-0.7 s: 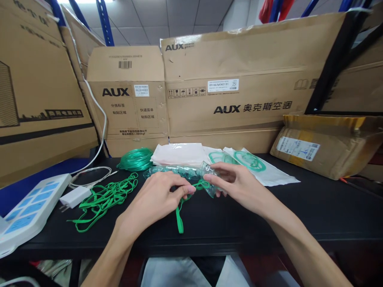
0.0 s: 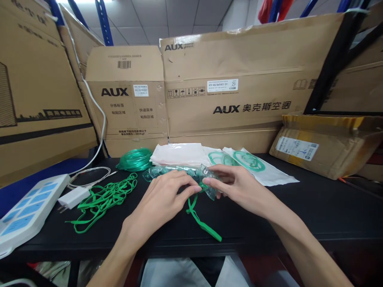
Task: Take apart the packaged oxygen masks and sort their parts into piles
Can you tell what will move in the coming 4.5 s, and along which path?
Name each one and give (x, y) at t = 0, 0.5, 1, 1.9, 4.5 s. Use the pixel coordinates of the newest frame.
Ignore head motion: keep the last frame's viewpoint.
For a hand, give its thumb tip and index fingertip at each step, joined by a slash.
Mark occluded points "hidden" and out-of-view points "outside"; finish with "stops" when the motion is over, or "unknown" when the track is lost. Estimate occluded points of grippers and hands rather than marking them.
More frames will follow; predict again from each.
left hand: (198, 186)/(197, 191) (197, 179)/(200, 181) (198, 182)/(194, 191) (197, 185)/(202, 192) (232, 228)/(238, 194)
right hand: (203, 179)/(203, 172) (208, 178)/(203, 170) (209, 179)/(203, 168) (204, 187)/(197, 171) (204, 209)/(189, 214)

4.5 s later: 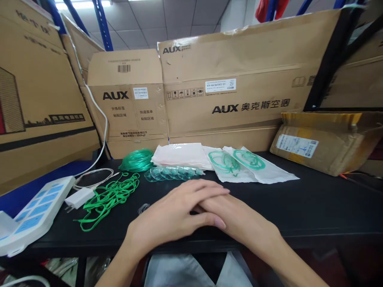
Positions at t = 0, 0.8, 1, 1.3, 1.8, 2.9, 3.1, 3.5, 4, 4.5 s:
clear green oxygen mask: hidden (196, 177) (196, 174) (196, 175) (194, 184) (195, 178) (194, 179) (198, 182) (202, 184) (204, 183)
metal nose clip: hidden (185, 174) (185, 172) (187, 174) (189, 182) (194, 171) (194, 171) (196, 175) (194, 181) (192, 181)
left hand: (228, 223)/(234, 192) (187, 169)/(192, 175) (187, 169)/(191, 175) (189, 172)/(196, 173) (189, 180)/(198, 181) (193, 177)/(195, 183) (193, 178)/(195, 183) (194, 179)/(196, 184) (199, 187)/(201, 175) (196, 187)/(199, 173)
right hand: (203, 207)/(188, 212) (189, 183)/(185, 166) (192, 177)/(189, 163) (193, 176)/(188, 164) (193, 182)/(185, 168) (193, 175)/(185, 167) (193, 176)/(185, 171) (194, 175)/(186, 170) (194, 175)/(195, 177) (197, 192)/(193, 181)

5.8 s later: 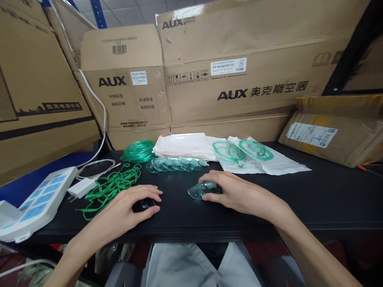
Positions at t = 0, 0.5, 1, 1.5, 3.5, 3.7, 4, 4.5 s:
clear green oxygen mask: (202, 191) (204, 191) (214, 156) (198, 160) hidden hidden hidden hidden
white and clear plastic pouch: (269, 157) (269, 157) (269, 157) (269, 157) hidden (292, 136) (263, 116) (193, 126)
coiled green oxygen tube: (256, 150) (256, 150) (256, 150) (256, 150) hidden hidden hidden (191, 126)
left hand: (157, 207)/(160, 202) (149, 211)/(154, 191) (187, 162)/(189, 156) (189, 160)/(190, 156) (190, 160)/(192, 156) (193, 152)/(194, 148) (219, 144)/(219, 146) (182, 122)/(182, 127)
right hand: (204, 195)/(198, 185) (204, 198)/(200, 186) (211, 158)/(208, 153) (205, 159)/(198, 153) unknown

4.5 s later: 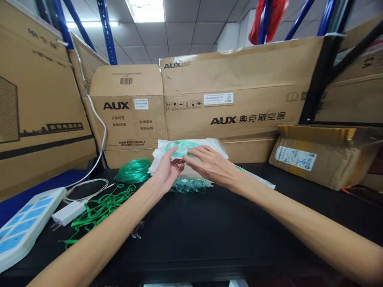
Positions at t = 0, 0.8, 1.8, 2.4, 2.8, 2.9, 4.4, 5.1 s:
white and clear plastic pouch: (188, 155) (187, 150) (180, 162) (183, 164) (181, 164) hidden (181, 166) (181, 166)
coiled green oxygen tube: (187, 150) (187, 149) (264, 143) (253, 173) (213, 213) (205, 218) (207, 236) (205, 243)
clear oxygen mask with green strap: hidden (191, 147) (251, 138) (237, 169) (199, 204) (193, 208) (190, 187) (186, 196)
left hand: (178, 146)/(178, 150) (180, 149)/(176, 152) (160, 155)/(155, 150) (176, 168)/(175, 164) (178, 166)/(177, 163) unknown
right hand: (192, 160)/(189, 161) (205, 153)/(205, 153) (283, 141)/(283, 144) (274, 164)/(274, 167) (227, 196)/(229, 200) (220, 202)/(220, 205) (200, 196)/(203, 206) (196, 201)/(200, 213)

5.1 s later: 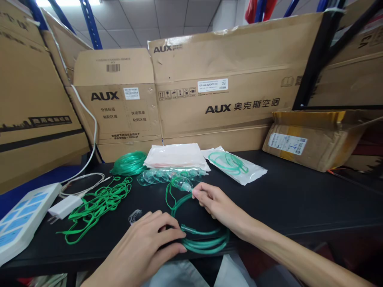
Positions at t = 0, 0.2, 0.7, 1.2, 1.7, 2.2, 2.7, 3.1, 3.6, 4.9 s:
clear oxygen mask with green strap: (181, 184) (178, 186) (176, 190) (175, 188) (175, 184) (174, 187) (138, 177) (165, 190) (176, 195) (178, 194)
left hand: (182, 246)/(186, 240) (187, 244)/(185, 239) (193, 240)/(187, 224) (193, 190)/(183, 200) (189, 189)/(184, 189) (185, 196)/(184, 185) (166, 188)/(163, 172) (172, 200)/(158, 201) (179, 197)/(168, 204) (211, 255)/(205, 252)
right hand: (191, 188)/(195, 199) (186, 190)/(193, 200) (189, 188)/(191, 202) (188, 200)/(191, 205) (187, 198)/(194, 205) (186, 196)/(196, 212) (184, 196)/(195, 216) (189, 192)/(188, 196) (215, 234)/(208, 219) (221, 241)/(223, 242)

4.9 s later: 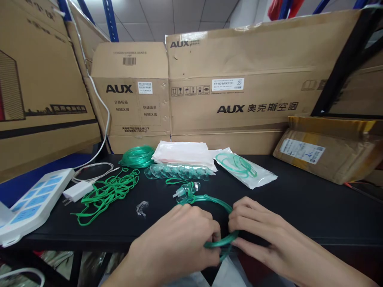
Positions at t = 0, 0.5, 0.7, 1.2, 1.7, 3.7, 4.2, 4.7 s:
coiled green oxygen tube: (208, 221) (207, 224) (218, 214) (192, 187) (156, 155) hidden hidden hidden
clear oxygen mask with green strap: (187, 191) (187, 191) (187, 191) (187, 191) (188, 200) (193, 199) (196, 199) (195, 189)
left hand: (216, 253)/(211, 249) (220, 261)/(218, 246) (214, 227)/(215, 230) (182, 167)/(176, 179) (146, 143)/(146, 147) (193, 209)/(190, 188) (191, 211)/(197, 187) (186, 193)/(202, 177)
right hand: (228, 241)/(230, 243) (232, 242)/(232, 249) (238, 216)/(226, 209) (219, 181)/(211, 174) (203, 204)/(193, 202) unknown

